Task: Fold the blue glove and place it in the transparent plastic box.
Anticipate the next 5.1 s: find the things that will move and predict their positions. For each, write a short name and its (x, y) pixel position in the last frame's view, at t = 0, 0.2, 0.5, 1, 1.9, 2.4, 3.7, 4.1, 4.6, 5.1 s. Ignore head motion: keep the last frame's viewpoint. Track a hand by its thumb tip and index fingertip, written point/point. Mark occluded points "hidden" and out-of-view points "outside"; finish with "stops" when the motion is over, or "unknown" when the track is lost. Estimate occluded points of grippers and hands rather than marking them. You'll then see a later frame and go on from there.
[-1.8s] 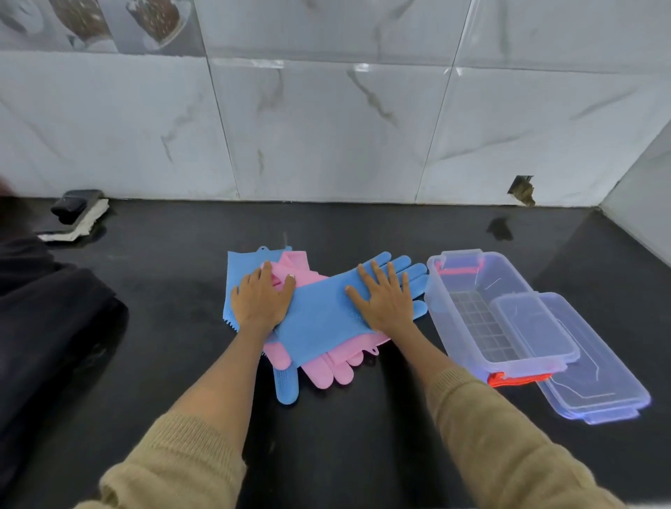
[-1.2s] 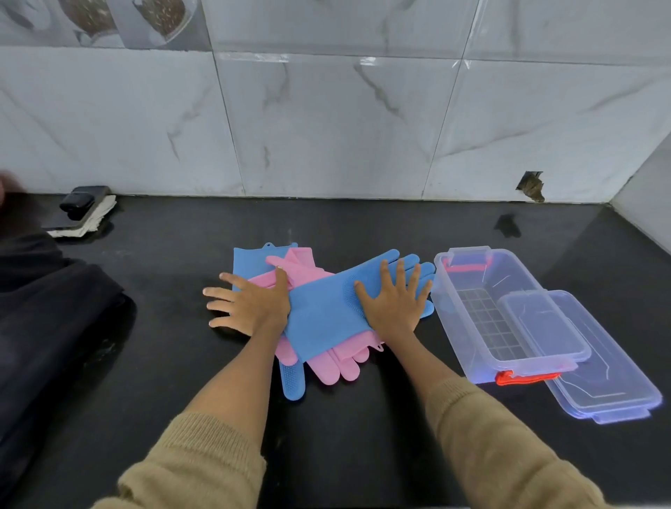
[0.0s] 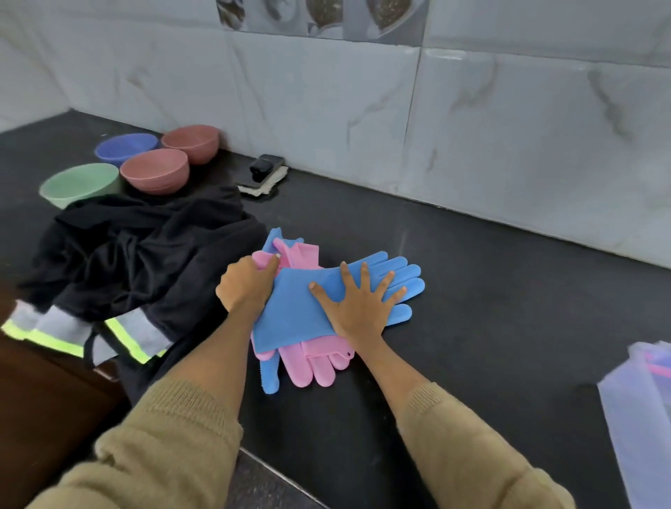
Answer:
blue silicone glove: (312, 304) (315, 301) (334, 300) (385, 322) (474, 381) (470, 387) stops
blue silicone glove: (272, 247) (273, 243) (252, 292) (252, 292) (252, 292) (252, 292) (241, 220) (405, 250) (539, 393) (555, 404)
pink silicone glove: (320, 344) (320, 341) (367, 351) (367, 351) (367, 351) (336, 332) (338, 322) (329, 328) (304, 314) (304, 314)
pink silicone glove: (304, 364) (304, 362) (313, 386) (313, 386) (313, 386) (313, 386) (301, 359) (258, 332) (272, 343) (272, 343)
left hand: (276, 255)/(256, 274) (270, 243)/(246, 263) (328, 225)/(318, 234) (368, 280)/(355, 277) (429, 308)/(418, 320) (308, 271)/(259, 270) (301, 290)/(291, 269) (347, 267)/(288, 259) (502, 347)/(501, 338) (506, 343)/(507, 332)
right hand: (313, 285)/(344, 263) (325, 277)/(351, 257) (401, 294)/(439, 290) (455, 310)/(459, 309) (500, 346)/(508, 356) (404, 275)/(405, 287) (238, 175)/(256, 180) (376, 193)/(398, 206) (539, 343)/(561, 375) (576, 364)/(567, 373)

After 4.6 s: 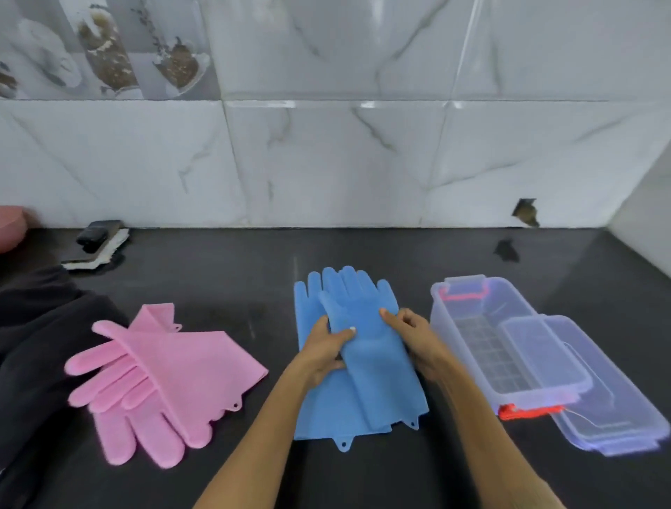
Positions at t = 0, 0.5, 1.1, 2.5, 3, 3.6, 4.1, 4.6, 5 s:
blue silicone glove: (327, 388) (327, 388) (327, 388) (327, 356) (402, 294) (411, 337) (415, 354) (417, 364) (405, 370)
blue silicone glove: (372, 346) (391, 350) (423, 349) (421, 351) (421, 351) (421, 351) (421, 351) (420, 410) (420, 465)
left hand: (356, 324)/(356, 318) (361, 320)/(361, 311) (379, 315)/(377, 331) (298, 312)/(296, 320) (375, 272)/(371, 266) (385, 361)/(382, 375) (389, 373)/(392, 390) (398, 399)/(378, 392) (369, 392)/(367, 396)
right hand: (375, 310)/(397, 328) (411, 315)/(408, 325) (446, 313)/(448, 323) (356, 310)/(355, 321) (423, 258)/(421, 266) (441, 353)/(449, 344) (443, 377)/(459, 383) (453, 404)/(473, 404) (437, 376)/(443, 394)

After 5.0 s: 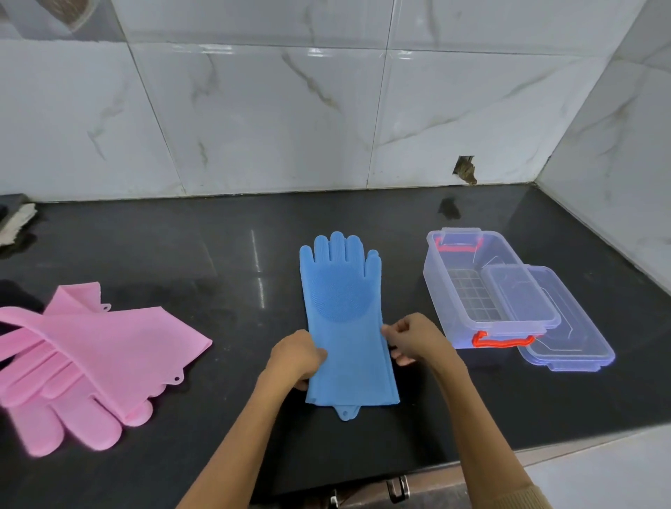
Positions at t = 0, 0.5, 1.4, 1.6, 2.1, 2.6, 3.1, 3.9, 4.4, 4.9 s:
blue silicone glove: (346, 323) (316, 322) (324, 316) (320, 315) (323, 317) (316, 299) (311, 301) (312, 299) (305, 327) (305, 328)
blue silicone glove: (352, 405) (359, 360) (345, 380) (327, 383) (330, 379) (314, 285) (305, 290) (306, 302) (295, 321) (298, 322)
left hand: (317, 350)/(316, 354) (281, 278)/(278, 286) (294, 275)/(281, 280) (290, 270)/(280, 277) (293, 271)/(279, 276) (299, 255)/(295, 245) (267, 269)/(259, 255) (291, 333)/(283, 345) (282, 366)/(267, 366) (268, 286)/(268, 289)
right hand: (382, 328)/(387, 344) (342, 286)/(343, 292) (353, 265)/(353, 270) (355, 273)/(354, 273) (346, 257)/(356, 268) (311, 254)/(311, 245) (332, 251)/(341, 229) (358, 330)/(365, 331) (347, 369)/(358, 374) (345, 288)/(346, 300)

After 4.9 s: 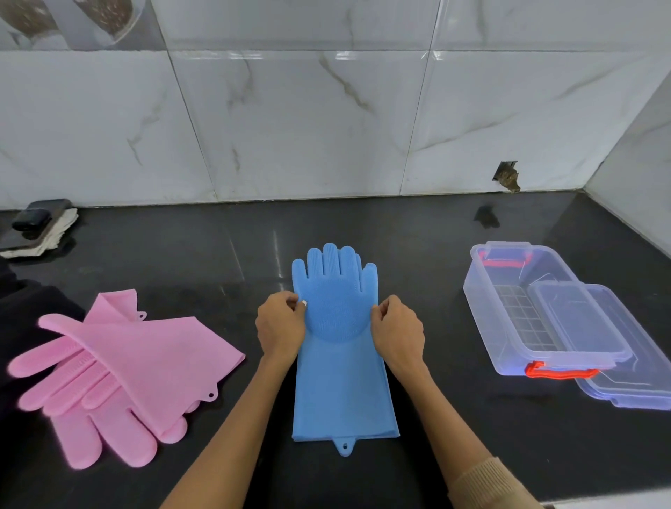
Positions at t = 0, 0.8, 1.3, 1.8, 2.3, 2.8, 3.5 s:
blue silicone glove: (339, 344) (340, 344) (341, 348) (338, 322) (340, 273) (334, 279) (324, 321)
blue silicone glove: (342, 348) (341, 348) (342, 354) (339, 327) (340, 271) (334, 274) (324, 324)
left hand: (301, 298)/(300, 301) (306, 335)/(304, 342) (304, 415)/(305, 403) (302, 360)/(306, 363) (319, 257)/(312, 252) (308, 267)/(288, 279) (287, 302)/(282, 310)
right hand: (381, 304)/(382, 316) (373, 323)/(378, 320) (393, 418)/(376, 399) (379, 335)/(380, 351) (371, 241)/(366, 257) (362, 260)/(375, 268) (344, 298)/(350, 299)

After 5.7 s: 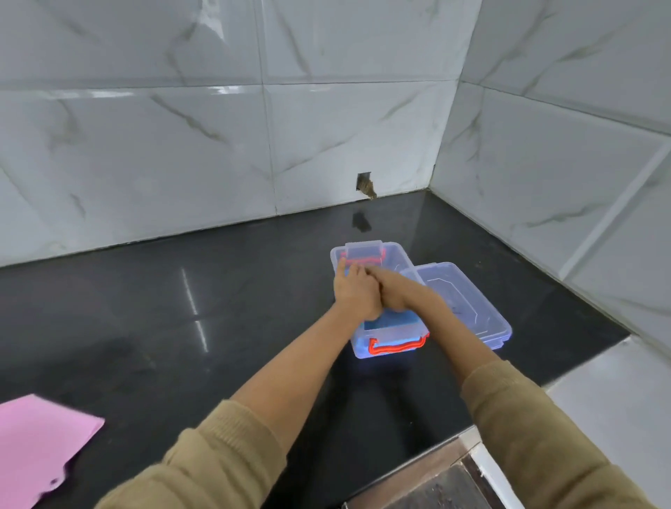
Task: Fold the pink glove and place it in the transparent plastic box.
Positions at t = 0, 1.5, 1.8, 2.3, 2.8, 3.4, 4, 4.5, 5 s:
blue silicone glove: (388, 318) (382, 301) stops
blue silicone glove: (388, 320) (381, 304) stops
pink silicone glove: (31, 441) (48, 449) (103, 416) (205, 358) (181, 375) (84, 418) (41, 432) stops
pink silicone glove: outside outside outside outside outside outside outside (63, 329) (219, 285)
left hand: (371, 297)/(371, 272) (26, 415)/outside (95, 374)/(39, 376) (154, 347)/(162, 345) (148, 369)/(149, 369) (70, 400)/(61, 409) outside (64, 311)/(101, 253) (180, 316)/(187, 312)
right hand: (371, 294)/(362, 272) (166, 378)/(172, 386) (202, 371)/(213, 377) (230, 315)/(242, 324) (234, 336)/(242, 338) (168, 363)/(182, 361) (98, 362)/(98, 367) (137, 297)/(129, 304) (230, 245)/(223, 247)

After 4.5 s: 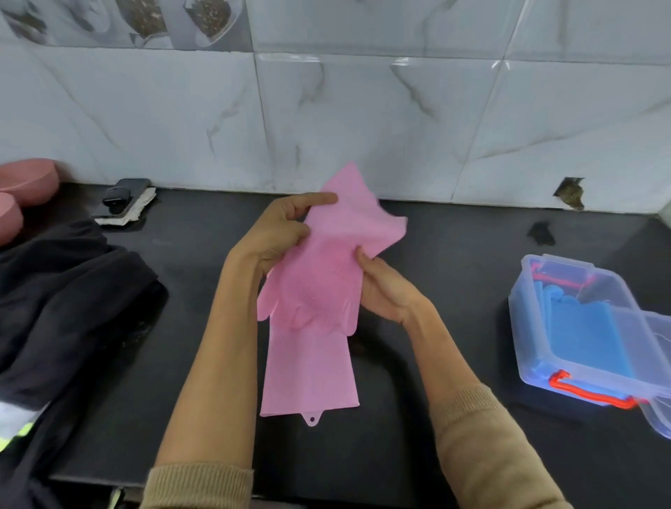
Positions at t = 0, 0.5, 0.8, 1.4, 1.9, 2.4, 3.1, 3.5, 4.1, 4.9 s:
pink silicone glove: (308, 362) (308, 362) (308, 362) (308, 362) (308, 362) (308, 362) (308, 362) (308, 362) (316, 342) (395, 297)
pink silicone glove: (323, 257) (419, 260) (382, 285) (394, 282) (392, 285) (397, 298) (401, 332) (400, 340) (406, 333) (406, 333)
left hand: (302, 241)/(337, 202) (368, 274)/(372, 272) (337, 272)/(339, 271) (366, 256)/(357, 261) (392, 290)/(373, 261) (379, 312)/(382, 330) (364, 336)/(362, 341) (365, 347)/(361, 352) (279, 313)/(270, 311) (358, 262)/(360, 234)
right hand: (348, 247)/(329, 249) (420, 222)/(409, 222) (397, 226)/(395, 222) (427, 270)/(431, 264) (412, 298)/(417, 297) (416, 286)/(426, 294) (428, 320)/(438, 321) (432, 332)/(434, 332) (339, 312)/(350, 315) (403, 262)/(407, 242)

